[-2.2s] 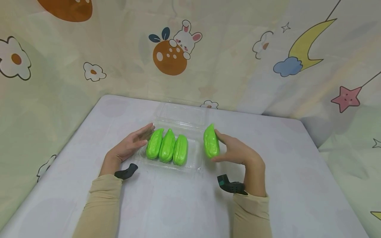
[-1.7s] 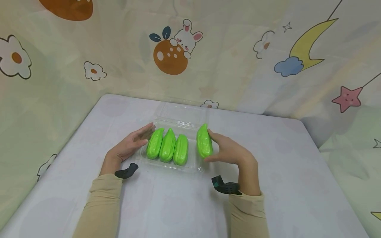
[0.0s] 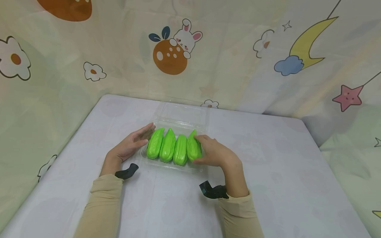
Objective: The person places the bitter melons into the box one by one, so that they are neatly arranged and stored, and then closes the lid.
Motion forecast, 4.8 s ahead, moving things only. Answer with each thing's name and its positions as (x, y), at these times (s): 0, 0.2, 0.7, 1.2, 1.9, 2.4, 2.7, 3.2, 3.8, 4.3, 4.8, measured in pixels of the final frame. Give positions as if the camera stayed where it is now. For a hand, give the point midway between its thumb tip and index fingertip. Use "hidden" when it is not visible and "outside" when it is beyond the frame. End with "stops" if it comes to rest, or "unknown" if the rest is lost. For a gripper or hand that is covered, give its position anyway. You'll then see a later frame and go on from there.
right hand: (195, 149) (194, 152) (195, 152) (193, 153) (193, 153) (192, 155) (195, 145) (214, 119) (208, 123) (205, 126) (204, 126)

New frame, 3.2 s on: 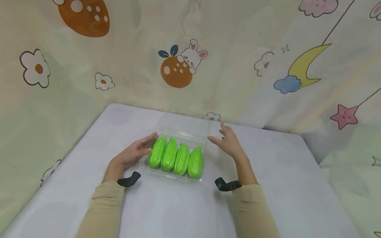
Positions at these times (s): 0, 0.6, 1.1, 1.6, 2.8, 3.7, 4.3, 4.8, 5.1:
left hand: (155, 143) (156, 144) (155, 144) (155, 144) (155, 143) (151, 137) (152, 134) (154, 137) (152, 139)
right hand: (216, 130) (210, 134) (207, 137) (206, 137) (207, 131) (208, 138) (208, 141) (208, 143) (208, 145)

